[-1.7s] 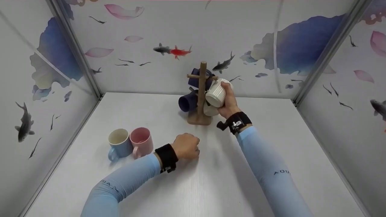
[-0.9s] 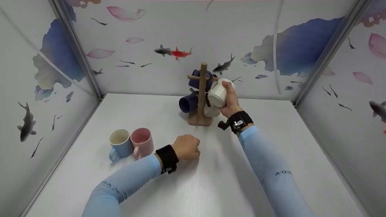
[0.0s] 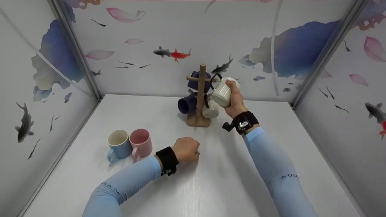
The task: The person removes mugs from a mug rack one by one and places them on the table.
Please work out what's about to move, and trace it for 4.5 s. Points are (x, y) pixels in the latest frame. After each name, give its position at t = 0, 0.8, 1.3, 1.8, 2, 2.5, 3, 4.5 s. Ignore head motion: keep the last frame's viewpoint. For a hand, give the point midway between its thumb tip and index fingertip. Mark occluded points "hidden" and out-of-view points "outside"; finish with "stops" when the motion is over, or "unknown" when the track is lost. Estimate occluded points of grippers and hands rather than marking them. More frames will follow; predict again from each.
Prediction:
white ribbed mug with black rim and handle: (224, 92) (223, 92) (222, 94) (218, 98) (217, 100) (215, 103) (213, 107) (210, 120)
left hand: (197, 152) (198, 147) (198, 145) (198, 144) (198, 144) (199, 142) (202, 138) (200, 122)
right hand: (227, 83) (225, 84) (223, 87) (218, 92) (216, 94) (213, 98) (212, 101) (209, 115)

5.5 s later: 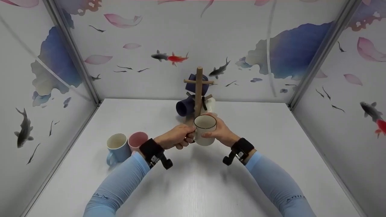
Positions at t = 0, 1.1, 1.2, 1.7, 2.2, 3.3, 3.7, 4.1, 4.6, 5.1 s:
white ribbed mug with black rim and handle: (205, 130) (205, 131) (205, 131) (203, 131) (199, 128) (180, 130) (175, 133) (169, 136) (165, 140) (163, 141)
left hand: (195, 133) (196, 136) (196, 137) (196, 138) (193, 137) (178, 141) (174, 144) (169, 147) (165, 150) (163, 153)
right hand: (203, 126) (204, 127) (204, 128) (204, 127) (206, 127) (210, 131) (211, 131) (214, 130) stops

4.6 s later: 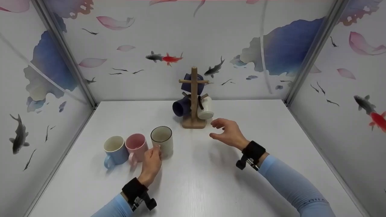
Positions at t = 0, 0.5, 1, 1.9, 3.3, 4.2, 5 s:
left hand: (163, 151) (161, 153) (159, 155) (160, 156) (155, 145) (194, 160) (199, 165)
right hand: (213, 130) (213, 131) (213, 131) (212, 133) (217, 130) (220, 128) (221, 122)

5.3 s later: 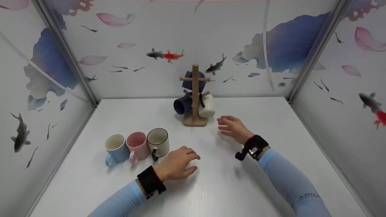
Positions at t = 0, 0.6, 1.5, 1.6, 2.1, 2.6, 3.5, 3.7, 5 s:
right hand: (223, 119) (221, 117) (224, 109) (224, 108) (225, 106) (224, 104) (215, 103) (215, 104) (209, 106)

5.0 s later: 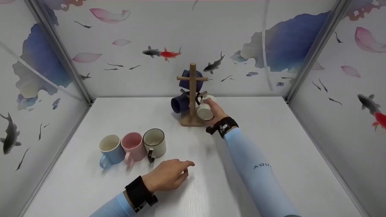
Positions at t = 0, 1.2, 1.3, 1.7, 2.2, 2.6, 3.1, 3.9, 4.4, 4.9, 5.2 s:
white ribbed mug with black rim and handle: (206, 108) (207, 106) (208, 106) (210, 105) (211, 104) (214, 103) (215, 101) (219, 97) stops
right hand: (206, 106) (208, 104) (209, 103) (212, 102) (213, 102) (214, 101) (215, 99) (222, 95) (223, 93) (222, 95) (221, 96)

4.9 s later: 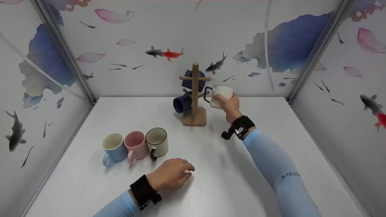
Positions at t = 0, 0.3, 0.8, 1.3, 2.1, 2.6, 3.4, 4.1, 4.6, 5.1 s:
white ribbed mug with black rim and handle: (221, 96) (221, 98) (221, 100) (222, 103) (216, 110) (212, 116) (207, 124) (202, 132) (201, 134) (199, 135)
left hand: (195, 172) (195, 172) (195, 169) (199, 170) (202, 167) (199, 151) (198, 135) (200, 144) (197, 146) (196, 149)
right hand: (224, 95) (223, 96) (222, 98) (222, 101) (216, 108) (212, 113) (206, 123) (202, 132) (200, 134) (200, 136)

